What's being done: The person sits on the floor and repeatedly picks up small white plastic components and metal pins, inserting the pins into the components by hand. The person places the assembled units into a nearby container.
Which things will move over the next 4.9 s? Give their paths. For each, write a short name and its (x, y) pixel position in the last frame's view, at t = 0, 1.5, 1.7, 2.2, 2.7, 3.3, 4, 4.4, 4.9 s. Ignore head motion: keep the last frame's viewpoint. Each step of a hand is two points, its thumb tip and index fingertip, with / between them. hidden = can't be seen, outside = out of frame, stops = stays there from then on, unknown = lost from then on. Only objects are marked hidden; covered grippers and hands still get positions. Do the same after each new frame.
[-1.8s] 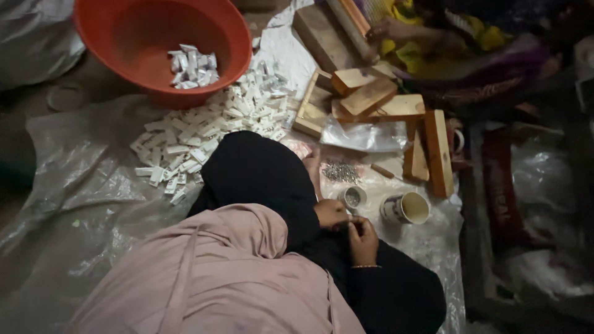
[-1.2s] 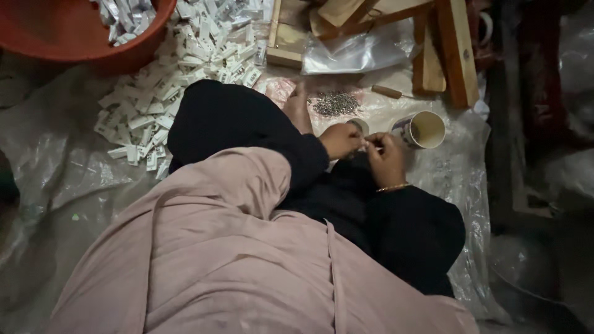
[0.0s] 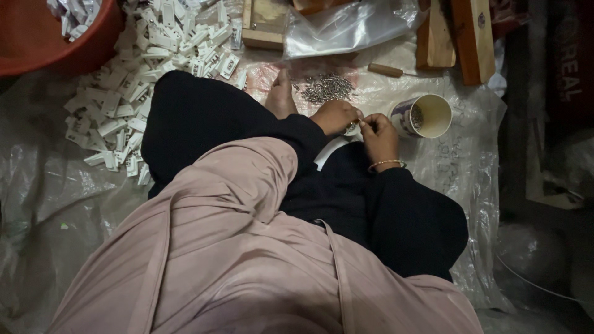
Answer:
left hand: (356, 117)/(354, 119) (357, 117)/(355, 119) (354, 116)/(354, 120) (354, 107)/(356, 117) (357, 110)/(361, 119) (353, 123)/(350, 127) (353, 124)/(349, 129) stops
right hand: (362, 123)/(365, 123) (356, 122)/(362, 121) (356, 124)/(361, 122) (386, 124)/(384, 118) (354, 128)/(356, 124) (358, 130)/(362, 128) (356, 126)/(357, 124) stops

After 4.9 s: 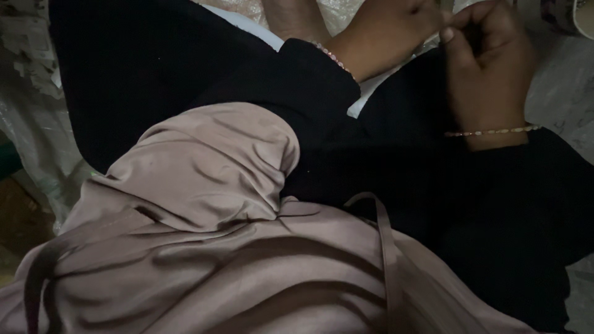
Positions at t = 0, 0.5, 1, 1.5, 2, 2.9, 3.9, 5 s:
left hand: (441, 15)/(429, 34) (445, 4)/(438, 25) (455, 4)/(434, 33) (450, 16)/(434, 31) (445, 17)/(426, 37) (433, 14)/(433, 30) (455, 25)/(452, 45) (474, 20)/(469, 36)
right hand: (450, 32)/(454, 30) (452, 31)/(457, 30) (455, 28)/(461, 28) (454, 30)/(462, 30) (454, 33)/(460, 31) (491, 30)/(488, 20) (448, 26)/(439, 27) (458, 19)/(451, 19)

